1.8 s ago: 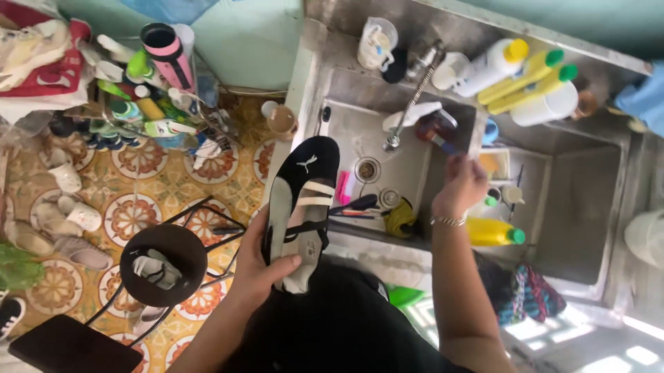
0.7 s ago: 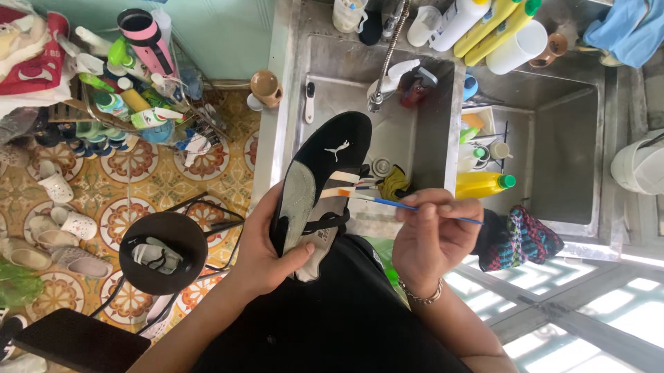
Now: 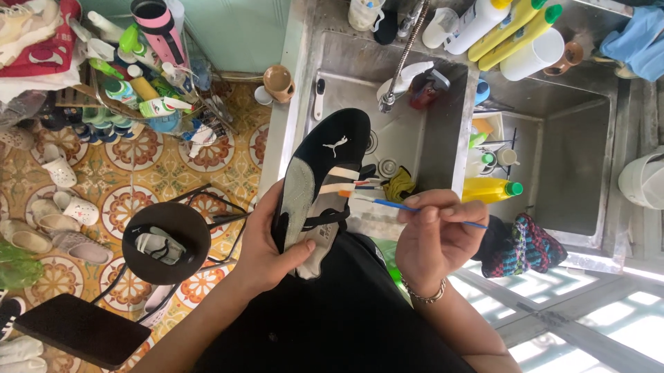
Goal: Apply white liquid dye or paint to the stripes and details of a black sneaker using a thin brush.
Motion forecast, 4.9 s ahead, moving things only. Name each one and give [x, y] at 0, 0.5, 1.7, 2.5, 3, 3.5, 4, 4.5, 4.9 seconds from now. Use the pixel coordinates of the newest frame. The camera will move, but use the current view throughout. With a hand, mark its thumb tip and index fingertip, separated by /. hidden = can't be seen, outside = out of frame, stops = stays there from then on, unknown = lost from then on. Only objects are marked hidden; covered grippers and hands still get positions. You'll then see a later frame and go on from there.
black sneaker with white straps: [321, 190] [321, 191] [323, 181] [308, 177] [311, 204] [302, 165] [283, 170] [299, 213] [303, 193]
thin blue paintbrush: [411, 209] [403, 206] [406, 197] [456, 141] [437, 135] [420, 131] [405, 127] outside outside
left hand: [311, 245]/[292, 180] [311, 247]/[295, 180] [312, 236]/[295, 173] [252, 185]/[290, 172] [272, 192]/[308, 206] [295, 201]/[289, 161] [273, 192]/[263, 178] [272, 214]/[267, 204] [281, 202]/[267, 184]
right hand: [434, 210]/[454, 210] [416, 207]/[436, 207] [430, 198]/[451, 199] [476, 147]/[486, 150] [371, 197]/[351, 141] [363, 176]/[357, 153] [388, 139]/[390, 113] outside outside

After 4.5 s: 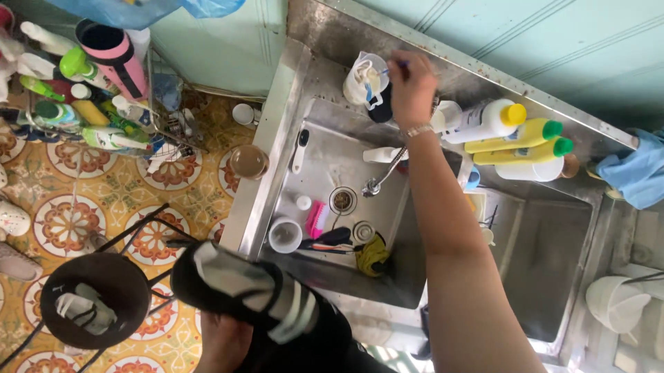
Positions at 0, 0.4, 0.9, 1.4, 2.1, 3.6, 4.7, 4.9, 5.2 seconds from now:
black sneaker with white straps: [259, 300] [265, 286] [270, 248] [252, 310] outside [233, 364] [224, 316] [220, 327] [215, 330]
thin blue paintbrush: [397, 65] [388, 71] [455, 191] [465, 304] outside outside [413, 98] [398, 75] [406, 82]
left hand: [227, 309]/[227, 282] [237, 305]/[227, 267] [256, 258]/[244, 241] [255, 322]/[228, 295] outside/[203, 352] outside/[215, 343] [227, 329]/[203, 304] [219, 341]/[181, 322] [218, 343]/[187, 324]
right hand: [395, 62]/[397, 57] [386, 65]/[389, 62] [480, 194]/[470, 198] [483, 318]/[480, 319] outside outside [418, 97]/[424, 96] [400, 74]/[403, 71] [414, 82]/[419, 81]

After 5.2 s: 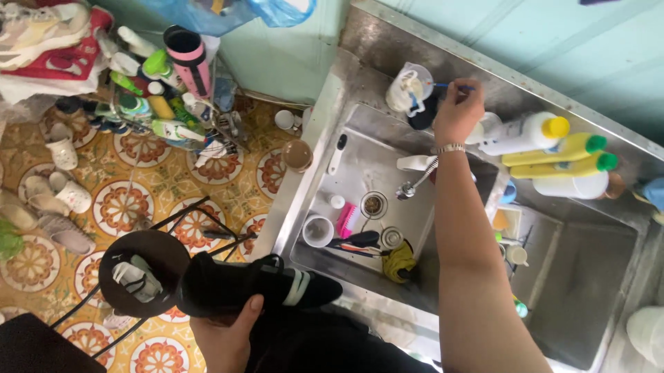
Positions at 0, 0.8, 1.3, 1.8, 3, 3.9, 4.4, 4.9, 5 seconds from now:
black sneaker with white straps: [256, 286] [320, 265] [316, 285] [305, 292] [302, 295] [302, 297] [302, 296] [305, 278] [305, 265]
thin blue paintbrush: [444, 85] [443, 309] [395, 358] [389, 355] [381, 358] [381, 360] [388, 359] [435, 282] [455, 227]
left hand: [258, 297]/[232, 278] [331, 280]/[308, 239] [336, 306]/[302, 259] [327, 314]/[293, 266] [324, 317]/[290, 271] [326, 317]/[291, 267] [323, 316]/[295, 272] [320, 291]/[301, 266] [311, 277]/[293, 236]
right hand: [451, 85]/[456, 84] [460, 322]/[471, 331] [403, 362]/outside [395, 358]/[415, 372] [388, 359]/outside [387, 363]/outside [393, 360]/outside [445, 287]/[462, 298] [461, 231]/[477, 241]

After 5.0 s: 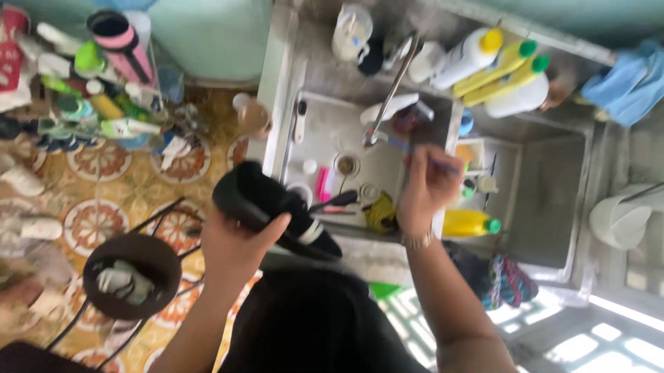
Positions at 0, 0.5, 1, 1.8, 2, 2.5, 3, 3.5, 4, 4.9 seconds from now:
black sneaker with white straps: [274, 210] [239, 232] [240, 202] [245, 225] [240, 230] [241, 238] [241, 241] [241, 236] [268, 222] [244, 243]
thin blue paintbrush: [413, 151] [364, 33] [438, 86] [365, 270] [363, 269] [368, 263] [375, 266] [373, 266] [405, 224] [379, 27]
left hand: [282, 220]/[256, 184] [232, 240]/[218, 231] [238, 209]/[215, 197] [257, 243]/[221, 210] [255, 249]/[217, 214] [254, 257]/[216, 218] [257, 262]/[217, 224] [257, 257]/[222, 228] [271, 237]/[241, 200] [205, 237]/[233, 225]
right hand: [420, 154]/[435, 159] [369, 28]/[370, 25] [449, 87]/[458, 91] [380, 271]/[399, 274] [379, 270]/[399, 273] [385, 266]/[403, 268] [392, 266]/[409, 269] [390, 269]/[407, 272] [424, 228]/[437, 232] [375, 25]/[380, 22]

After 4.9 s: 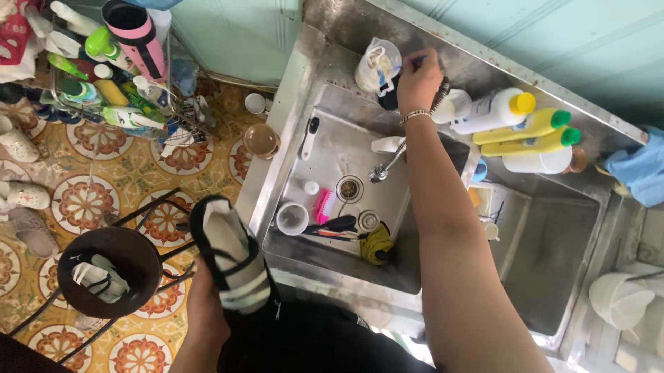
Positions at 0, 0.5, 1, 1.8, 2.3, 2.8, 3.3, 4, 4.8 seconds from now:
black sneaker with white straps: [237, 267] [245, 236] [244, 272] [229, 284] [230, 284] [240, 278] [266, 232] [256, 232] [245, 236]
thin blue paintbrush: [411, 62] [440, 205] [385, 334] [348, 358] [348, 357] [364, 353] [436, 200] [394, 54] [451, 194]
left hand: [198, 258]/[228, 245] [207, 236]/[224, 237] [220, 287]/[221, 245] [203, 309]/[194, 242] [205, 308]/[195, 245] [216, 300]/[211, 243] [231, 230]/[245, 211] [211, 224]/[251, 207] [205, 234]/[229, 226]
right hand: [407, 59]/[413, 58] [456, 209]/[458, 215] [411, 345]/[422, 351] [367, 365]/[387, 369] [364, 362]/[385, 371] [378, 358]/[394, 370] [441, 202]/[450, 213] [394, 54]/[394, 49] [463, 201]/[467, 207]

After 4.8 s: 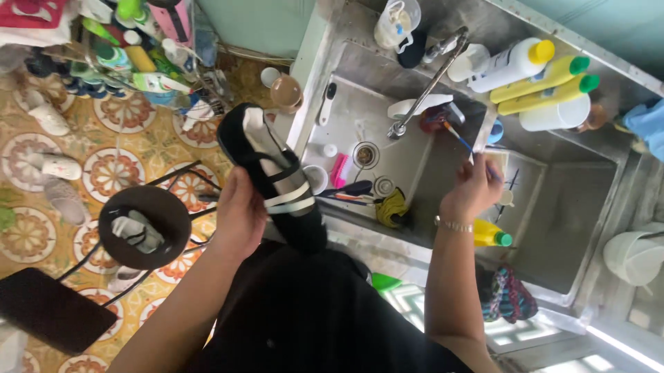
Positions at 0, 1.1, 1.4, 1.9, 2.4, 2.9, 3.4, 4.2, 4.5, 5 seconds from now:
black sneaker with white straps: [274, 177] [266, 199] [265, 196] [264, 199] [269, 193] [272, 188] [273, 241] [278, 218] [273, 232] [258, 280]
thin blue paintbrush: [469, 149] [372, 253] [369, 256] [375, 250] [375, 256] [465, 104] [414, 27] [474, 189] [481, 250] [403, 297]
left hand: [237, 172]/[259, 168] [231, 208]/[248, 178] [231, 207]/[246, 176] [228, 209]/[243, 177] [234, 202]/[246, 173] [245, 198]/[248, 181] [259, 271]/[250, 232] [226, 215]/[222, 196] [221, 217]/[243, 190] [238, 303]/[193, 267]
right hand: [481, 155]/[484, 161] [393, 256]/[407, 258] [391, 258]/[407, 260] [394, 253]/[410, 256] [398, 258]/[413, 260] [457, 97]/[467, 101] [417, 27]/[417, 23] [491, 198]/[491, 202] [510, 270]/[507, 272] [429, 315]/[453, 317]

